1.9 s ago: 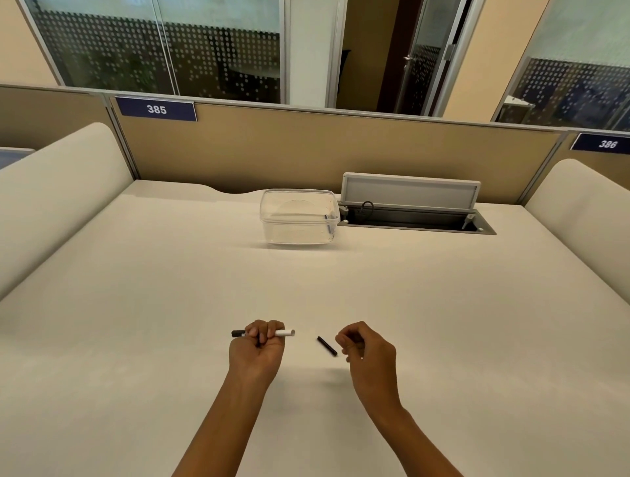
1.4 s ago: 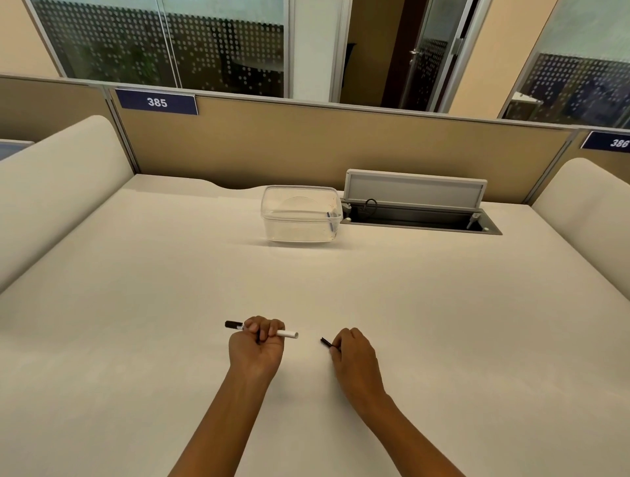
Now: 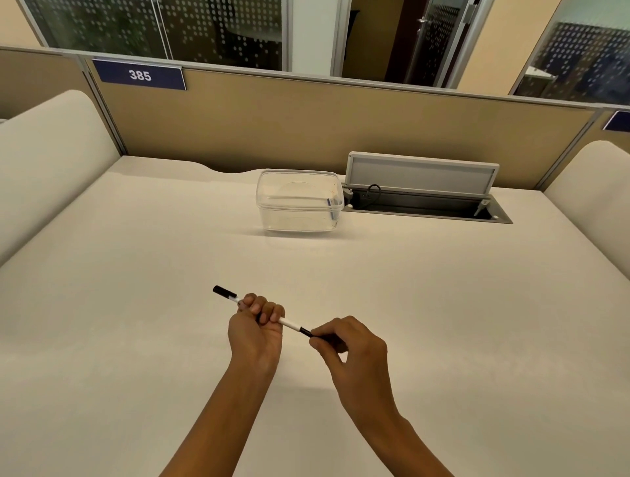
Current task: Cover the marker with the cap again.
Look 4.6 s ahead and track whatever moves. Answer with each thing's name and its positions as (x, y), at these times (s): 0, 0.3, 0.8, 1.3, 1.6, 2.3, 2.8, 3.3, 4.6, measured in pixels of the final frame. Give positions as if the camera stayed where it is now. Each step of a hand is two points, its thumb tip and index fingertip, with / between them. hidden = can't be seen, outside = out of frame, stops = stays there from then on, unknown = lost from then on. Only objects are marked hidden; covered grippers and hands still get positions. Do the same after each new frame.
white marker with black end: (259, 310) (268, 306) (269, 302) (267, 298) (268, 293) (269, 285) (268, 282) (275, 287) (272, 287)
black marker cap: (311, 334) (314, 335) (318, 337) (318, 336) (317, 329) (315, 325) (318, 324) (322, 337) (316, 343)
left hand: (261, 308)/(252, 302) (269, 303)/(262, 298) (273, 301)/(264, 297) (268, 292)/(261, 294) (271, 291)/(261, 289) (271, 279)/(260, 282) (268, 274)/(261, 281) (276, 281)/(267, 284) (268, 273)/(263, 285)
right hand: (312, 340)/(313, 336) (311, 333)/(313, 330) (315, 333)/(311, 336) (321, 319)/(306, 347) (315, 328)/(312, 337) (319, 321)/(312, 336) (321, 317)/(313, 330) (322, 315)/(309, 346) (308, 331)/(315, 351)

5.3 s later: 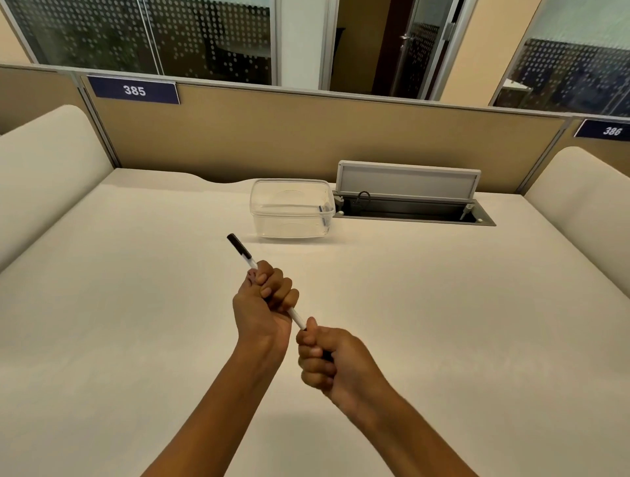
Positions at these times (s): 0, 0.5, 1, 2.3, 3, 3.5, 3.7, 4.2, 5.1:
white marker with black end: (270, 286) (270, 287) (268, 288) (274, 292) (285, 288) (276, 287) (286, 287) (293, 284) (353, 326)
black marker cap: (319, 346) hidden hidden (318, 343) (324, 359) (325, 359) (325, 359) hidden hidden
left hand: (268, 275)/(264, 285) (271, 282)/(267, 286) (268, 280)/(265, 285) (273, 283)/(270, 291) (282, 275)/(275, 283) (274, 283)/(275, 283) (287, 275)/(279, 282) (288, 269)/(310, 266) (292, 344)/(272, 315)
right hand: (308, 326)/(311, 343) (307, 323)/(308, 346) (309, 322)/(311, 336) (317, 323)/(307, 350) (310, 329)/(311, 346) (318, 327)/(306, 346) (311, 342)/(310, 348) (318, 323)/(311, 324) (358, 356)/(358, 363)

